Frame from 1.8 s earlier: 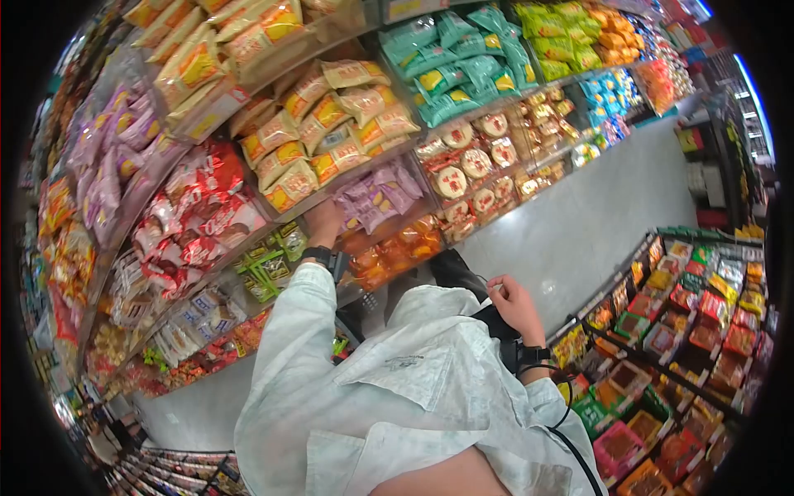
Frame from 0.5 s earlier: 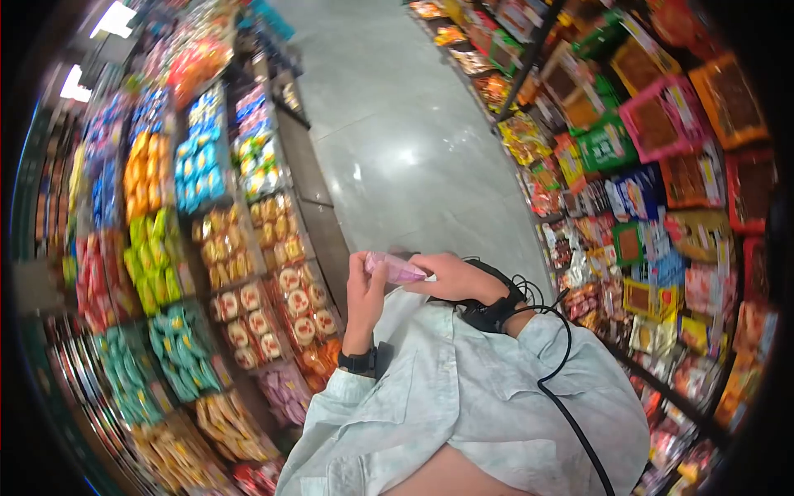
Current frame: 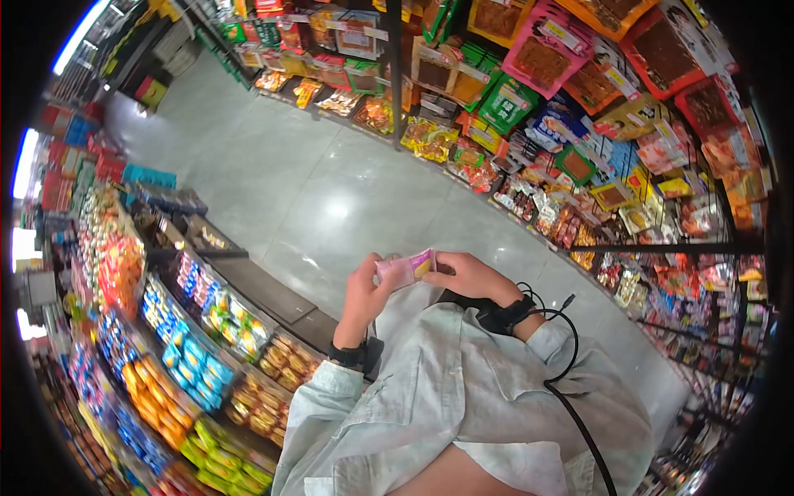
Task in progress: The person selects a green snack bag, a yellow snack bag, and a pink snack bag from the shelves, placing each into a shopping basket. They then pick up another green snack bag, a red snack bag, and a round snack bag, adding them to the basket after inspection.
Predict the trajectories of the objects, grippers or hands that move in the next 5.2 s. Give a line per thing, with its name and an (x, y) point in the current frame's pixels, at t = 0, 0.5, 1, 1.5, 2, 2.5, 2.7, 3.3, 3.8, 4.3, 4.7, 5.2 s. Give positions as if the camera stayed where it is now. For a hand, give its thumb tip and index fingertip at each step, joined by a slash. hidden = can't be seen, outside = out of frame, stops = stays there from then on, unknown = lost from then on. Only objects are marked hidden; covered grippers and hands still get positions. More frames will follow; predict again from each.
pink snack packet: (404, 268) (423, 293) (422, 286) (474, 277) (510, 338) (520, 347) (520, 348) (539, 396) (539, 396) (539, 396) (539, 396) hidden
left hand: (396, 266)/(384, 272) (415, 263)/(404, 267) (473, 291)/(456, 291) (574, 360)/(561, 361) (590, 412)/(586, 406) (617, 400)/(614, 395) (617, 403)/(612, 399) (597, 453)/(596, 448) (623, 448)/(621, 446) (615, 430)/(613, 427) (595, 412)/(593, 410) (567, 393)/(564, 393)
right hand: (427, 278)/(423, 267) (430, 292)/(432, 286) (489, 327)/(486, 320) (564, 386)/(556, 381) (573, 426)/(569, 420) (602, 414)/(598, 410) (601, 418)/(596, 416) (592, 445)/(587, 446) (618, 436)/(611, 438) (608, 418)/(602, 421) (597, 413)/(592, 415) (564, 396)/(560, 398)

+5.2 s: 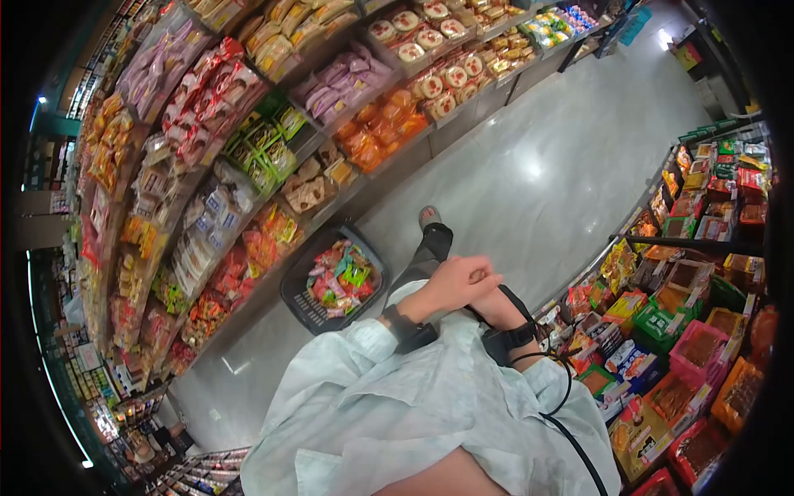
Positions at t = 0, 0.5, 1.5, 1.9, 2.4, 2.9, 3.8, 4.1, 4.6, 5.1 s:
pink snack packet: hidden hidden (322, 107) (322, 107) (329, 104) (335, 119) (468, 236) (427, 320) (376, 374) (313, 358)
left hand: (497, 281)/(486, 280) (496, 184)/(486, 190) (386, 116)/(379, 133) (320, 94)/(325, 98) (321, 104)/(328, 107) (331, 121)/(330, 121) (467, 246)/(457, 231) (444, 342)/(422, 321) (388, 390)/(371, 378) (318, 368)/(312, 362)
right hand: (453, 287)/(452, 282) (464, 207)/(462, 205) (452, 108)/(463, 96) (449, 78)/(459, 73) (451, 84)/(459, 79) (450, 101)/(458, 93) (483, 240)/(455, 231) (439, 321)/(420, 310) (380, 376)/(370, 367) (298, 351)/(299, 346)

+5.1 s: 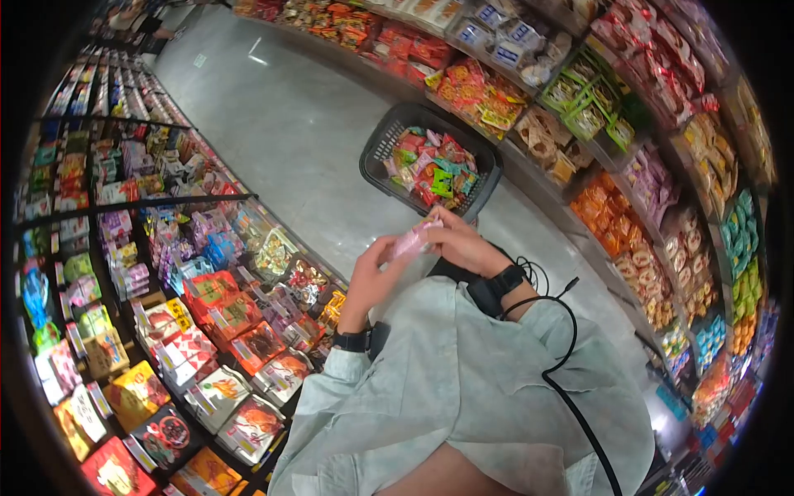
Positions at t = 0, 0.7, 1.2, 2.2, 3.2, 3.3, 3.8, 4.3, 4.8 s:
pink snack packet: (413, 242) (449, 179) (388, 180) (408, 178) hidden hidden hidden hidden hidden
left hand: (407, 257)/(404, 240) (431, 190)/(433, 171) (359, 186)/(375, 163) (405, 225)/(420, 203) (538, 363)/(544, 361) (553, 360)/(559, 359) (599, 305)/(599, 300) (628, 321)/(628, 314) (657, 309)/(656, 302)
right hand: (424, 230)/(427, 224) (467, 172)/(463, 162) (393, 184)/(409, 176) (450, 271)/(449, 257) (554, 376)/(555, 371) (566, 376)/(566, 370) (605, 353)/(605, 348) (638, 356)/(637, 353) (642, 375)/(642, 372)

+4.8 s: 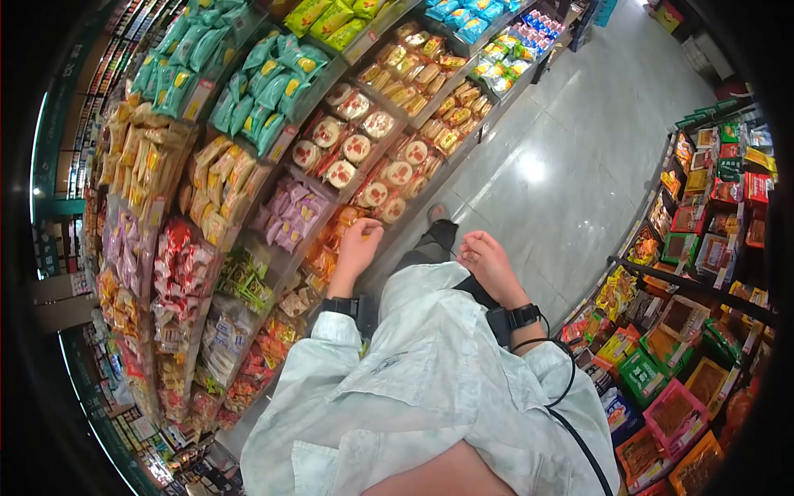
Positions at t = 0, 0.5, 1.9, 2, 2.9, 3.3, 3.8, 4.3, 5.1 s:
round rice cracker packet: (341, 174) (359, 150) (466, 204) (472, 212) (496, 386) (481, 417) (403, 436) (344, 409) (299, 405)
left hand: (380, 230)/(377, 225) (361, 149)/(345, 138) (459, 196)/(444, 197) (467, 204)/(452, 207) (497, 412)/(491, 410) (484, 435)/(483, 436) (393, 452)/(394, 454) (332, 426)/(327, 425) (327, 420)/(323, 413)
right hand: (471, 239)/(467, 238) (502, 170)/(498, 170) (477, 188)/(466, 189) (488, 196)/(478, 199) (497, 393)/(492, 388) (471, 423)/(466, 419) (389, 432)/(390, 426) (326, 406)/(328, 404) (330, 404)/(332, 403)

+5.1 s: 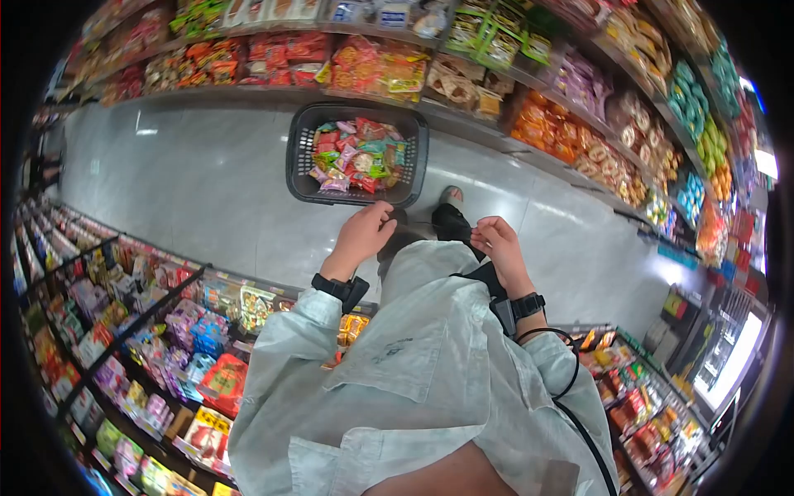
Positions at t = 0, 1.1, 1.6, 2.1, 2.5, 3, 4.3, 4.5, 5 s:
round rice cracker packet: (651, 162) (651, 162) (651, 162) (630, 138) (655, 157) (631, 211) (474, 240) (444, 235) (403, 177)
left hand: (393, 224)/(388, 209) (576, 272)/(575, 260) (632, 177)/(625, 161) (630, 136)/(619, 121) (660, 157)/(655, 156) (651, 213)/(643, 209) (523, 270)/(506, 263) (499, 252)/(482, 249) (445, 192)/(430, 187)
right hand: (483, 224)/(478, 224) (592, 284)/(588, 282) (630, 250)/(627, 249) (646, 230)/(645, 229) (664, 206)/(662, 206) (656, 218)/(652, 216) (527, 252)/(523, 244) (499, 231)/(494, 228) (449, 160)/(438, 163)

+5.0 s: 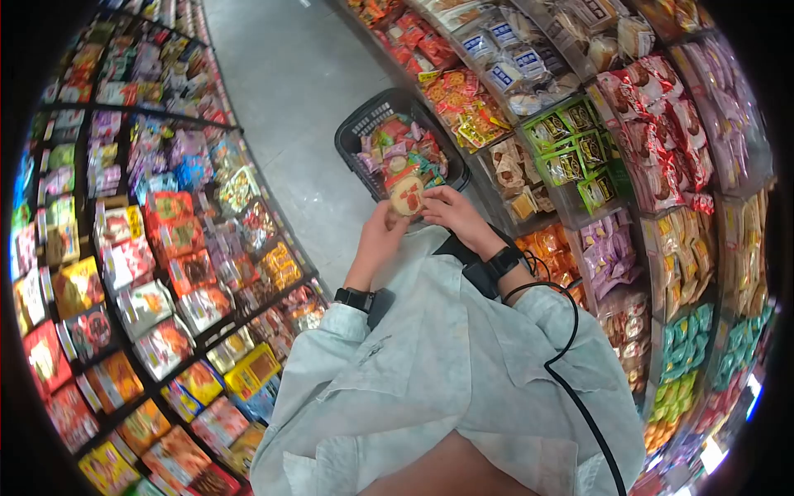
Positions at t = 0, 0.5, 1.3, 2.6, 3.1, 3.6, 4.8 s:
round rice cracker packet: (407, 195) (398, 180) (398, 180) hidden hidden hidden hidden
round rice cracker packet: (611, 356) (611, 356) (611, 356) (611, 356) (611, 356) (611, 356) (561, 375)
left hand: (407, 219)/(402, 207) (356, 208)/(357, 196) (391, 269)/(396, 256) (558, 359)/(555, 354) (606, 364)/(603, 358) (610, 362)/(612, 347) (562, 390)/(567, 379)
right hand: (429, 199)/(423, 196) (417, 215)/(412, 210) (433, 330)/(434, 319) (541, 400)/(542, 394) (583, 396)/(584, 392) (602, 400)/(601, 397) (559, 394)/(574, 387)

